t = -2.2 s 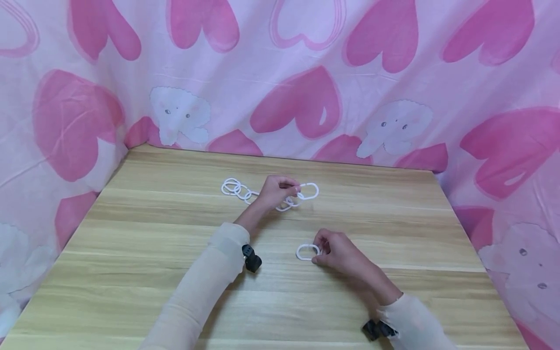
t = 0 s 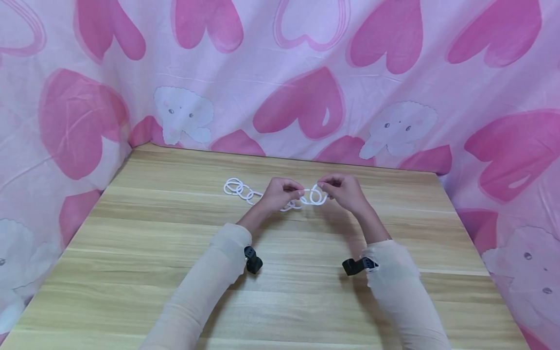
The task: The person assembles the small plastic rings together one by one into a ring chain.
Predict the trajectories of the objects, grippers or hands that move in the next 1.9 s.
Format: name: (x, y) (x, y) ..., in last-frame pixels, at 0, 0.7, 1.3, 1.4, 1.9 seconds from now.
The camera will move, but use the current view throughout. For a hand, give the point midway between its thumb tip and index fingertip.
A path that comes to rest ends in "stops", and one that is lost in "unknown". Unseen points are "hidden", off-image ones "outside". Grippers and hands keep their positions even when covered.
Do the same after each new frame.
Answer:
white oval plastic ring: (318, 194) (319, 193) (327, 189) (329, 189) (335, 196)
left hand: (305, 192) (306, 195) (293, 189) (282, 182) (230, 183)
right hand: (321, 184) (322, 182) (335, 188) (336, 190) (343, 197)

